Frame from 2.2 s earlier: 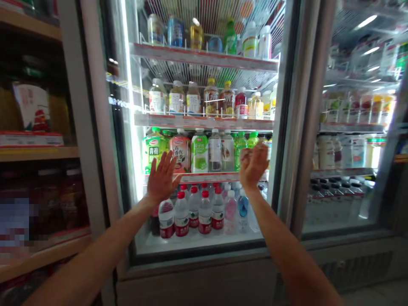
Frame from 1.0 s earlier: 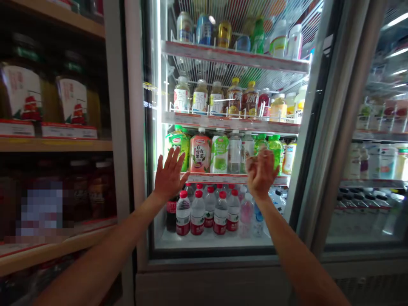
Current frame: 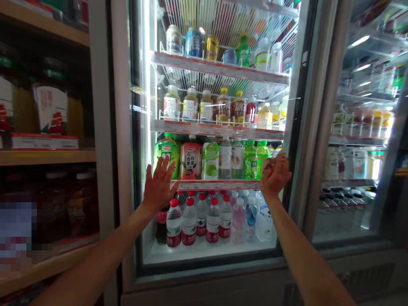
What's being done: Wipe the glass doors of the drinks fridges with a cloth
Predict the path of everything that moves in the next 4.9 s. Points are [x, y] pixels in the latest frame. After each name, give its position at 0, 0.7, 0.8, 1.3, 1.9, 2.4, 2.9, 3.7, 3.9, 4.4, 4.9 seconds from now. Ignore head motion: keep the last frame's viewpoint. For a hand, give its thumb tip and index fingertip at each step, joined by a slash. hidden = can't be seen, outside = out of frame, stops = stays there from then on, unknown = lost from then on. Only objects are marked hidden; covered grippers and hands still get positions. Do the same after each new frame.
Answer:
crumpled whitish cloth: [275, 163] [218, 163] [201, 170] [186, 173] [263, 164] [270, 171] [248, 177] [265, 159] [213, 164] [208, 136] [204, 124]
left hand: [179, 181]/[174, 162] [180, 180]/[176, 163] [176, 180]/[172, 162] [161, 180]/[157, 163] [187, 179]/[185, 161] [202, 184]/[202, 167] [203, 185]/[203, 168] [188, 175]/[183, 156] [187, 173]/[181, 153] [178, 136]/[169, 112] [175, 136]/[164, 110]
right hand: [267, 168]/[275, 154] [216, 172]/[215, 158] [206, 178]/[202, 165] [191, 181]/[187, 167] [256, 169]/[265, 156] [261, 180]/[271, 167] [247, 183]/[252, 169] [256, 166]/[268, 154] [221, 171]/[218, 157] [213, 144]/[208, 129] [206, 130]/[201, 116]

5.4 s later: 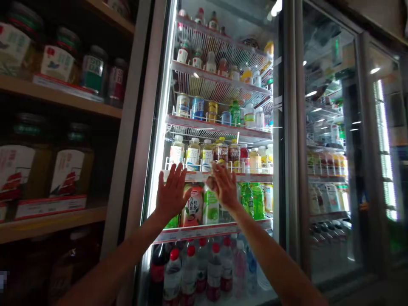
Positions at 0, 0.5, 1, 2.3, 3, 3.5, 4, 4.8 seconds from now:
crumpled whitish cloth: [215, 177] [227, 168] [207, 172] [204, 178] [251, 165] [232, 168] [219, 169] [228, 168]
left hand: [190, 184]/[186, 165] [190, 172]/[184, 154] [185, 172]/[182, 155] [186, 172]/[181, 155] [185, 174]/[181, 157] [187, 176]/[181, 158] [190, 177]/[186, 161] [226, 173]/[228, 161]
right hand: [214, 183]/[212, 170] [229, 172]/[229, 160] [212, 175]/[210, 163] [210, 180]/[207, 167] [241, 170]/[250, 158] [230, 176]/[234, 163] [224, 172]/[228, 157] [245, 183]/[252, 168]

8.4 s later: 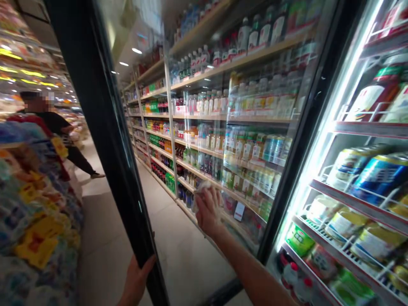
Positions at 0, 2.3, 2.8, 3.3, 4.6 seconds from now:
crumpled whitish cloth: [203, 196] hidden outside [198, 207] [243, 249]
black-framed glass fridge door: [204, 140] hidden hidden [204, 166] [208, 168]

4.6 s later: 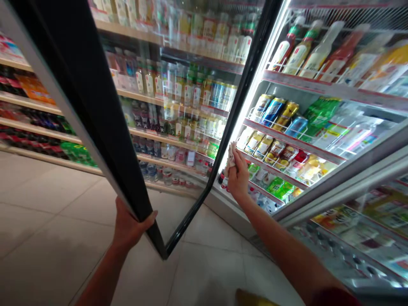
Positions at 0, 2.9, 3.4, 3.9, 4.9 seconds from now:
crumpled whitish cloth: [231, 159] [213, 209] [215, 197] [216, 205] [218, 192]
black-framed glass fridge door: [172, 110] [217, 165] stops
left hand: [156, 209]/[134, 195] [214, 212]/[215, 206] [216, 200]/[216, 197] [215, 205]/[212, 200] [205, 216]/[213, 215]

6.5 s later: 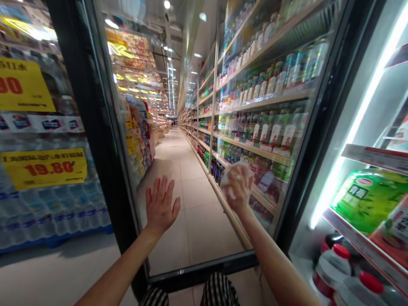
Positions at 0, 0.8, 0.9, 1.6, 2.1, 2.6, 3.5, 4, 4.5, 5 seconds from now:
crumpled whitish cloth: [236, 178] [258, 177] [273, 174] [264, 141] [252, 118] [184, 139] [223, 128] [261, 108] [220, 130] [224, 148]
left hand: [177, 197]/[173, 182] [177, 199]/[174, 183] [180, 197]/[179, 180] [174, 164]/[167, 142] [164, 150]/[156, 123] [163, 150]/[154, 125] [193, 140]/[192, 114] [181, 138]/[180, 113] [223, 139]/[227, 119] [215, 143]/[225, 137]
right hand: [228, 185]/[230, 172] [243, 185]/[249, 171] [257, 178]/[268, 163] [245, 146]/[255, 127] [226, 138]/[234, 115] [195, 147]/[189, 130] [234, 136]/[231, 117] [244, 125]/[254, 102] [213, 150]/[226, 124] [240, 149]/[248, 130]

